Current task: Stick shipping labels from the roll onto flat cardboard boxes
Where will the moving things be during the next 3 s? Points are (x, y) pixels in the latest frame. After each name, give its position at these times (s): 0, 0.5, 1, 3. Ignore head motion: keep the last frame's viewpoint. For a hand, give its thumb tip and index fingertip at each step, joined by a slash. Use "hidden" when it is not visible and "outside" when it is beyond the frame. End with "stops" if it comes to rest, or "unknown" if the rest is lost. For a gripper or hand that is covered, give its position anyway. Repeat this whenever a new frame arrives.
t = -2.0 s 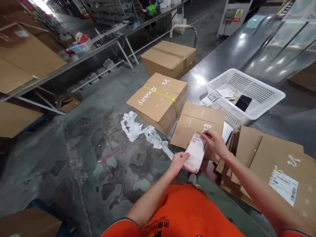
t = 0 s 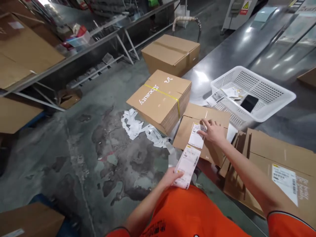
strip of shipping labels: (187, 167) (182, 146) (229, 180) (235, 183)
flat cardboard box: hidden hidden (205, 138) (294, 188)
left hand: (185, 172)/(183, 172) (180, 154)/(181, 150) (231, 190)/(228, 189) (238, 200)/(233, 196)
right hand: (201, 128)/(204, 121) (214, 137)/(222, 132) unknown

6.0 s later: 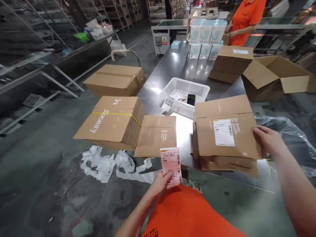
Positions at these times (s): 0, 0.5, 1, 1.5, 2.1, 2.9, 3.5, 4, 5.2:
strip of shipping labels: (171, 167) (168, 169) (151, 160) (136, 151) (162, 162) (155, 159) (140, 149) (155, 156) (146, 173)
flat cardboard box: (157, 136) (157, 136) (157, 136) (157, 136) (210, 130) (218, 132) (218, 132) (218, 132) hidden
flat cardboard box: hidden hidden hidden hidden (156, 133) (156, 133) (156, 133) (169, 132) (221, 132)
left hand: (174, 171)/(176, 174) (169, 173)/(165, 159) (150, 165)/(150, 166) (132, 156)/(135, 154) (158, 168)/(163, 170) (154, 155)/(154, 160) (134, 155)/(137, 153) (150, 163)/(154, 163) (143, 176)/(146, 178)

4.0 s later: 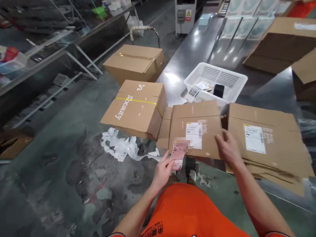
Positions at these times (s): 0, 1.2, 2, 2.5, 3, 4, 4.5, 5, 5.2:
strip of shipping labels: (180, 154) (167, 168) (168, 151) (200, 167) (177, 153) (173, 153) (198, 167) (176, 158) (168, 168)
flat cardboard box: (196, 130) (260, 137) (260, 137) hidden hidden hidden hidden hidden hidden
flat cardboard box: (164, 128) (164, 128) (208, 127) (260, 136) (260, 136) (260, 136) hidden hidden hidden
flat cardboard box: hidden hidden (180, 130) (180, 130) (180, 130) (201, 126) (259, 135) stops
left hand: (175, 161)/(178, 161) (165, 170)/(166, 173) (169, 158)/(171, 158) (198, 177)/(197, 170) (175, 156)/(175, 159) (172, 160)/(175, 159) (196, 172)/(195, 167) (175, 162)/(174, 162) (166, 172)/(168, 174)
right hand: (218, 135)/(219, 130) (178, 127)/(179, 119) (234, 138)/(238, 130) (206, 157)/(203, 151) (178, 135)/(180, 138) (229, 138)/(230, 132) (202, 157)/(202, 153) (179, 133)/(181, 134) (179, 128)/(180, 120)

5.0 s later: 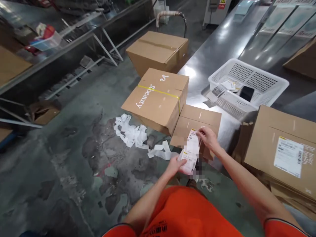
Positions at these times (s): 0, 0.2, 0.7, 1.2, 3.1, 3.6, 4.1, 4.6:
strip of shipping labels: (189, 159) (178, 166) (180, 147) (235, 169) (230, 145) (248, 150) (266, 156) (260, 169)
flat cardboard box: (197, 130) (197, 130) (197, 132) (312, 165) hidden hidden hidden hidden
flat cardboard box: hidden hidden hidden (204, 139) (284, 141) (309, 160) (309, 163) (301, 164)
left hand: (188, 162)/(185, 162) (176, 170)/(177, 172) (175, 152)/(177, 152) (241, 178)/(235, 178) (225, 155)/(220, 155) unknown
right hand: (196, 134)/(197, 135) (196, 128)/(198, 119) (215, 144)/(217, 141) outside outside outside outside unknown

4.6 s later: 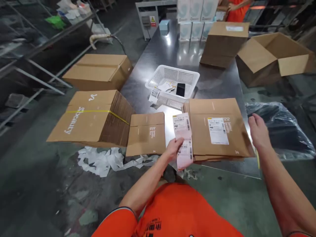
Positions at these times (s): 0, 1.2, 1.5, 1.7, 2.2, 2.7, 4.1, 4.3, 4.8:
strip of shipping labels: (183, 140) (134, 168) (128, 149) (134, 150) (153, 159) (146, 160) (143, 140) (182, 135) (153, 163)
flat cardboard box: (146, 134) (146, 134) (146, 134) (150, 132) (212, 121) (191, 122) hidden hidden hidden
flat cardboard box: hidden hidden hidden hidden (137, 134) (137, 134) (193, 111) (219, 116) (226, 117)
left hand: (186, 137)/(185, 139) (135, 171)/(137, 173) (128, 152)/(130, 148) (132, 156)/(135, 153) (153, 164)/(158, 166) (145, 161)/(144, 158) (139, 149)/(145, 148) (179, 145)/(182, 145) (154, 160)/(152, 148)

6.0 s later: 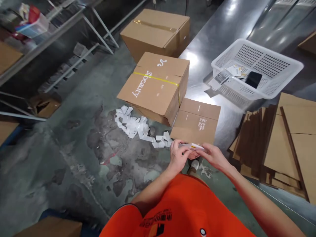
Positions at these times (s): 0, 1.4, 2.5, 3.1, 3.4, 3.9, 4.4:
strip of shipping labels: (192, 149) (173, 146) (223, 165) (191, 152) (181, 159) (177, 136) (198, 150)
flat cardboard box: hidden hidden (195, 124) (195, 124) (195, 124) (195, 124) outside
left hand: (189, 150)/(189, 151) (172, 149)/(172, 151) (221, 175)/(219, 172) (192, 146)/(188, 150) (180, 162)/(178, 162) (176, 139)/(175, 144) (196, 156)/(196, 155)
right hand: (196, 149)/(199, 152) (190, 123)/(191, 116) outside (193, 143)/(195, 145) (194, 124)/(196, 118) (199, 133)/(202, 128) outside

